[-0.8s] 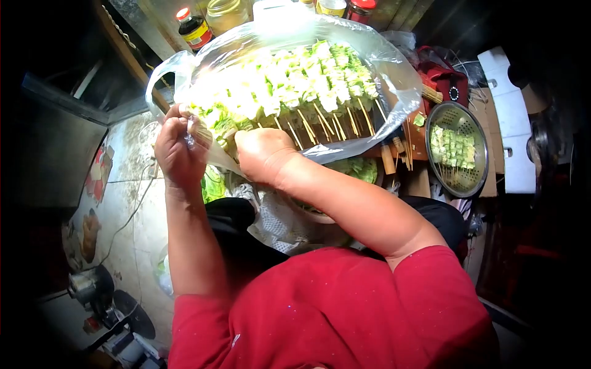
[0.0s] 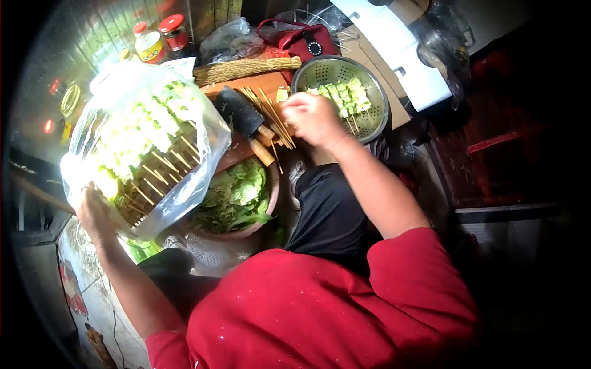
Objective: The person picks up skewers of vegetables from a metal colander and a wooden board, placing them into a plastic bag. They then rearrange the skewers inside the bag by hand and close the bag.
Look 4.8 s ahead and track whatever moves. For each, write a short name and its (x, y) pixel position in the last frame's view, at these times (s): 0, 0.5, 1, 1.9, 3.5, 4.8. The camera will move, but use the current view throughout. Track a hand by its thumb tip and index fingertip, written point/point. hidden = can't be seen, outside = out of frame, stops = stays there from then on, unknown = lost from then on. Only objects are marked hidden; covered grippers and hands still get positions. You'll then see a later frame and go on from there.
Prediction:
large clear plastic bag: (148, 148) (145, 157) (146, 154) (116, 174) (136, 153) (149, 154)
bunch of lettuce skewers: (325, 97) (325, 97) (320, 103) (140, 175) hidden hidden
left hand: (87, 186)/(95, 188) (90, 192)/(92, 187) (95, 191)/(95, 187) (77, 226)/(76, 226) (80, 219)/(76, 218) (81, 218)/(71, 213)
right hand: (287, 111)/(285, 110) (331, 132)/(337, 132) (336, 123)/(335, 123) (168, 220)/(169, 220) outside (345, 127)/(348, 128)

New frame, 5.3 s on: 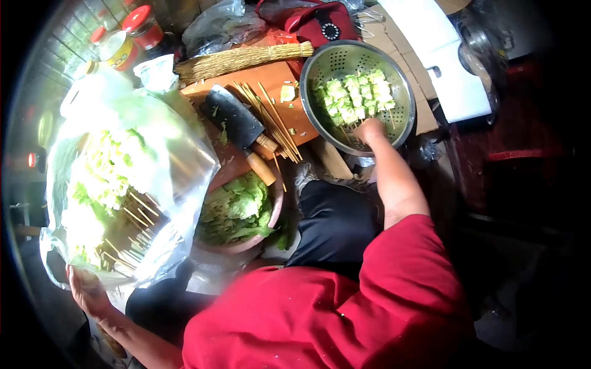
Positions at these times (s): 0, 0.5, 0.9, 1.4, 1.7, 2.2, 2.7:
large clear plastic bag: (127, 184) (120, 191) (108, 199) (95, 230) (99, 215) (102, 208) (101, 207)
bunch of lettuce skewers: (371, 95) (349, 94) (141, 256) (79, 222) (83, 211) (87, 208) (78, 225)
left hand: (72, 274)/(70, 262) (70, 275)/(66, 261) (79, 264)/(76, 254) (69, 258)/(72, 247) (83, 237)/(70, 246) stops
right hand: (356, 130)/(363, 132) (362, 127)/(360, 126) (237, 298)/(229, 286) (111, 232)/(115, 233) (115, 221)/(122, 224) (121, 216)/(129, 218) (91, 230)/(87, 211)

